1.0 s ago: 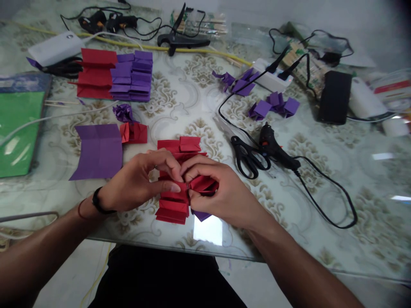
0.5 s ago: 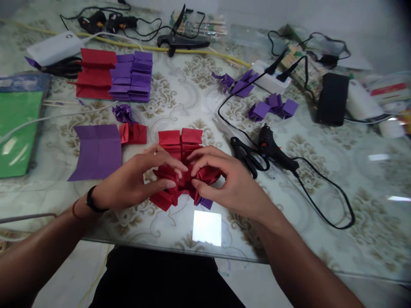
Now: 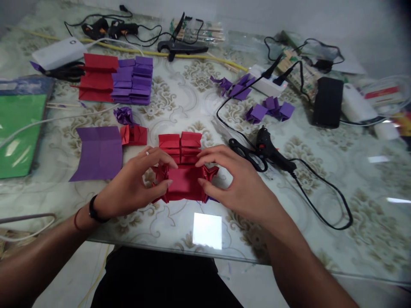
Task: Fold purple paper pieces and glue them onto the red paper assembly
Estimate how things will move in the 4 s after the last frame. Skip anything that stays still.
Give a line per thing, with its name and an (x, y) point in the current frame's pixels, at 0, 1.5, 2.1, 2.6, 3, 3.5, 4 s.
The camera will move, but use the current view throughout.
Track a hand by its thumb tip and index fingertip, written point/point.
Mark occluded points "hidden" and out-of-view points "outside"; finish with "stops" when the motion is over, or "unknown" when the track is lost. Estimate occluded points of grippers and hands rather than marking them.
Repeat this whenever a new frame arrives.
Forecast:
red folded paper assembly: (183, 173) (172, 171) (170, 172) (170, 175) (169, 176) (171, 172) (170, 170)
left hand: (169, 179)/(174, 171) (159, 178)/(168, 168) (162, 175)/(168, 167) (166, 180)/(169, 176) (167, 181)/(169, 181) (170, 182)/(175, 176) (168, 179)/(169, 179)
right hand: (202, 178)/(196, 169) (174, 171)/(172, 175) (173, 175)/(172, 181) (176, 179)/(173, 190) (183, 180)/(178, 190) (178, 181)/(178, 185) (176, 175)/(176, 182)

